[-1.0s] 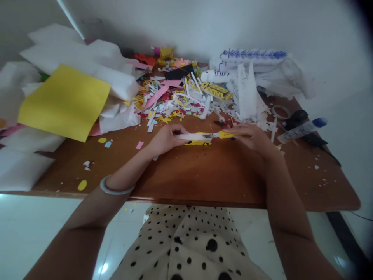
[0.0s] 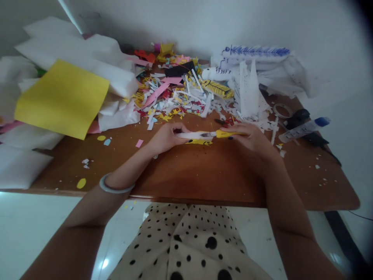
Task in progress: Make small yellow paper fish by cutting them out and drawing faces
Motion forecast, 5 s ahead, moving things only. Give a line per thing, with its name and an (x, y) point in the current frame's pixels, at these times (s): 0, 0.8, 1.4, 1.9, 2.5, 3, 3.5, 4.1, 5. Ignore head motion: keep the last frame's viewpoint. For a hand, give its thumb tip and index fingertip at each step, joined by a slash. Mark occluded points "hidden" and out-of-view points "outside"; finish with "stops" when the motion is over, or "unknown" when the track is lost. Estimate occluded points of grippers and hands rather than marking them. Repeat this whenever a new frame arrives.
yellow paper fish with white foam backing: (195, 138) (194, 138) (195, 137) (199, 138) (202, 142) (204, 146) (200, 141) (199, 140) (199, 130)
yellow utility knife: (226, 134) (221, 133) (233, 129) (234, 124) (244, 130) stops
left hand: (189, 142)/(189, 136) (189, 141)/(188, 137) (189, 140)/(188, 135) (193, 140)/(193, 135) (197, 147)/(199, 142) (196, 144)/(198, 133) (193, 139)/(192, 125) (191, 135)/(191, 123) (187, 125)/(184, 117)
right hand: (230, 136)/(220, 130) (230, 134)/(220, 129) (239, 131)/(231, 125) (233, 126)/(235, 122) (216, 133)/(214, 135) (246, 122)/(258, 101) (210, 145)/(215, 116) (211, 139)/(212, 122) (215, 133)/(217, 120)

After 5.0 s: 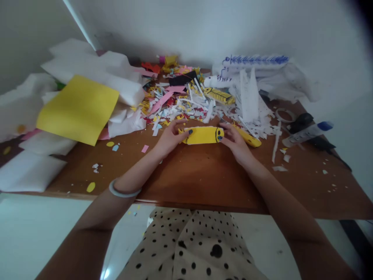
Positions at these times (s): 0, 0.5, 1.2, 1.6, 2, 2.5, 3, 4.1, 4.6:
yellow paper fish with white foam backing: (203, 135) (201, 139) (201, 140) (201, 139) (205, 133) (214, 127) (197, 132) (199, 132) (205, 143)
left hand: (191, 131)/(188, 123) (194, 139)/(192, 128) (195, 140)/(193, 129) (195, 139)/(192, 128) (194, 137)/(190, 125) (186, 124)/(192, 130) (198, 138)/(194, 134) (189, 136)/(190, 109) (150, 107)/(189, 103)
right hand: (218, 138)/(220, 125) (216, 139)/(220, 126) (217, 140)/(219, 127) (217, 140)/(219, 127) (221, 135)/(223, 125) (226, 135)/(231, 127) (202, 159)/(197, 149) (240, 127)/(259, 112) (244, 129)/(252, 117)

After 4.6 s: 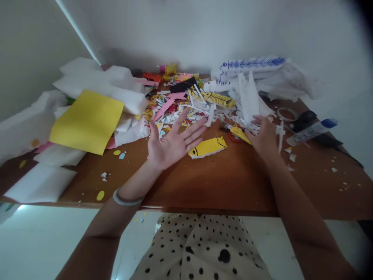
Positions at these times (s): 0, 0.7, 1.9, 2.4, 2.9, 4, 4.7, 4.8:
white tissue: (132, 133) (136, 127) (141, 127) (153, 131) (157, 129) (166, 136) (169, 129) (170, 128)
left hand: (155, 117)/(190, 110) (139, 119)/(138, 111) (166, 128)/(152, 104) (143, 113)/(164, 108) (140, 107)/(160, 107) (141, 108)/(166, 109) (146, 109)/(166, 108) (146, 109)/(163, 105)
right hand: (246, 131)/(253, 118) (242, 132)/(243, 121) (164, 116)/(163, 121) (159, 133)/(159, 135) (167, 129)/(161, 130) (163, 131)/(157, 132) (161, 129)/(158, 132) (163, 125)/(160, 130)

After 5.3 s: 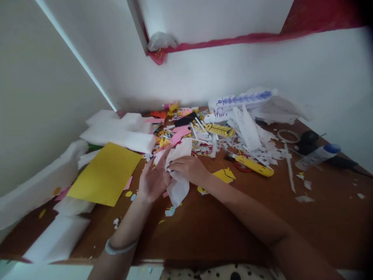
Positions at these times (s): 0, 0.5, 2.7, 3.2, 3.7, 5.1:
large yellow paper sheet: (106, 174) (106, 174) hidden hidden (186, 112) (219, 172)
right hand: (170, 173)/(168, 172) (176, 167)/(170, 168) (190, 176)/(184, 175) (229, 157)/(223, 154) (235, 168)/(229, 164) (239, 162)/(233, 160)

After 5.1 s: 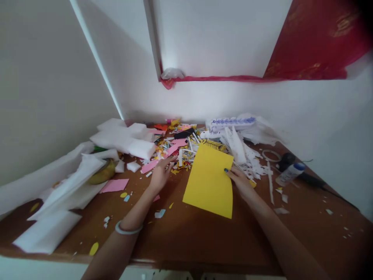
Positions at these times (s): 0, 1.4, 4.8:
yellow utility knife: (250, 182) (238, 175) (232, 160)
large yellow paper sheet: (210, 179) (165, 165) (175, 187)
red-handled scissors: (230, 177) (230, 177) (245, 159)
left hand: (174, 163)/(176, 162) (171, 140)/(170, 141) (184, 159)/(180, 161)
right hand: (226, 170)/(223, 170) (243, 170)/(242, 169) (242, 161)/(238, 158)

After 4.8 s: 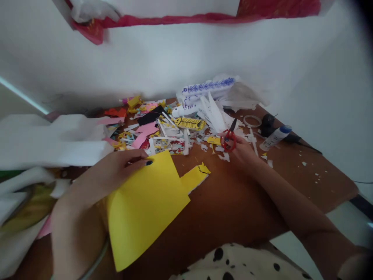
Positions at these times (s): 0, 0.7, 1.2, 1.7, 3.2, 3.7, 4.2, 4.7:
yellow paper fish with white foam backing: (194, 178) (194, 178) (194, 178) (194, 178) (178, 168) (176, 165) (176, 165) hidden
large yellow paper sheet: (146, 206) (82, 200) (148, 201) (202, 182) (217, 191) (192, 193) (183, 198) (188, 183)
red-handled scissors: (229, 138) (206, 169) (203, 153) (227, 151) (234, 154) (217, 164) (213, 170) (219, 158)
left hand: (149, 162)/(147, 163) (84, 154)/(82, 160) (144, 161)/(144, 166) (177, 151)/(177, 156) (169, 180)/(166, 165) (178, 185)/(167, 186) (164, 182)/(159, 189) (144, 174)/(144, 172)
right hand: (226, 140)/(219, 137) (208, 176)/(201, 166) (202, 160)/(201, 151) (218, 163)/(217, 154) (225, 164)/(226, 159) (208, 175)/(208, 165) (203, 181)/(205, 171) (207, 170)/(209, 162)

